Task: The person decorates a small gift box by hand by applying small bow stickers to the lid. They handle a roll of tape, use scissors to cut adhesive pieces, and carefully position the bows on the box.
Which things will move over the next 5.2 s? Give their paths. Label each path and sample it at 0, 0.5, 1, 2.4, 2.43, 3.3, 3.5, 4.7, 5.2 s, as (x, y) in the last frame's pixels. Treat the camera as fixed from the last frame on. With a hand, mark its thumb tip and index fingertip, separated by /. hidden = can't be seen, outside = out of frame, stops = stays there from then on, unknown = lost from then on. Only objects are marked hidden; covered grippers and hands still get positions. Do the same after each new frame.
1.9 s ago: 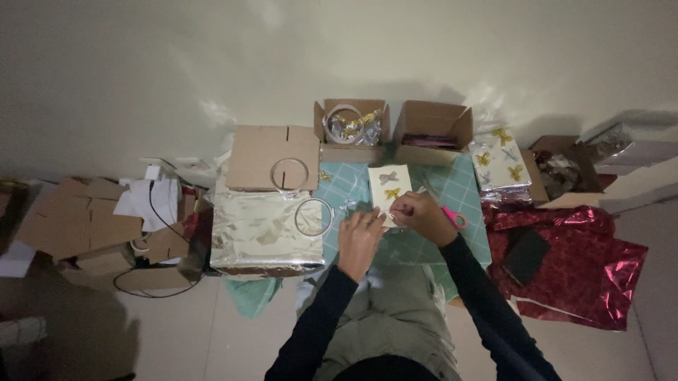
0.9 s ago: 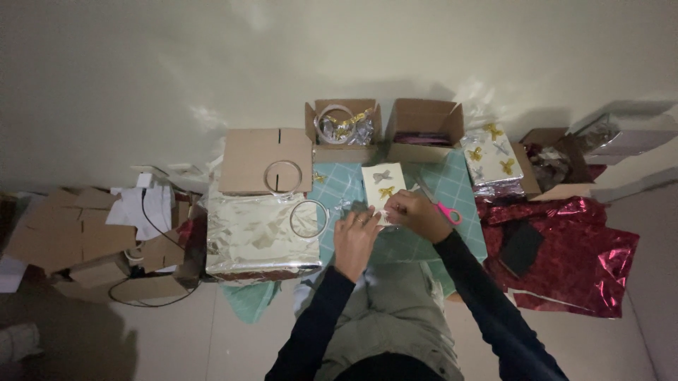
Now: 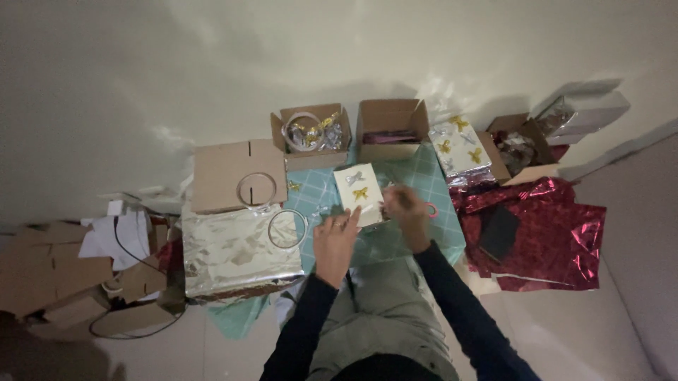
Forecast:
left hand: (360, 225)/(358, 209) (362, 227)/(361, 216) (361, 226)/(360, 218) (374, 221)/(367, 212) stops
right hand: (387, 198)/(390, 199) (375, 208)/(375, 203) (373, 209)/(374, 205) (378, 208)/(376, 204) (378, 209)/(376, 204) (376, 209)/(383, 205) (376, 210)/(381, 207) stops

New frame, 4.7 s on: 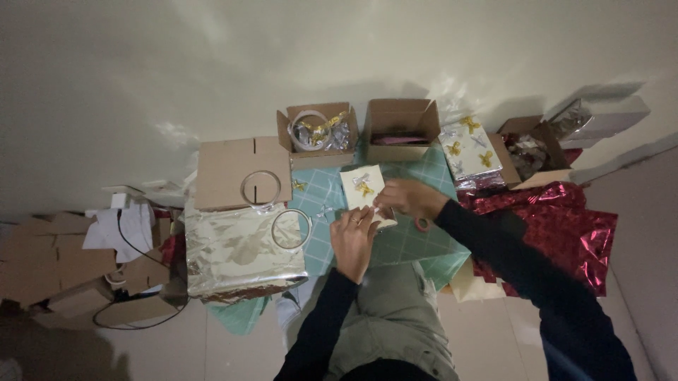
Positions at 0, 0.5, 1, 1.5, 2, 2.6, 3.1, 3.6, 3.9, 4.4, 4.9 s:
left hand: (381, 224)/(374, 212) (381, 224)/(374, 213) (380, 222)/(371, 209) (357, 218)/(352, 206) (356, 218)/(359, 200) (357, 220)/(361, 204) (357, 215)/(361, 207) (357, 216)/(353, 200) (373, 231)/(351, 205) (373, 233)/(350, 204) (376, 235)/(345, 201)
right hand: (379, 211)/(387, 209) (378, 208)/(383, 209) (382, 205)/(388, 197) (376, 190)/(375, 183) (369, 199)/(367, 194) (367, 207)/(372, 199) (369, 213)/(363, 203) (368, 221)/(378, 212) (371, 218)/(378, 213) (372, 215)/(382, 216) (404, 235)/(410, 234)

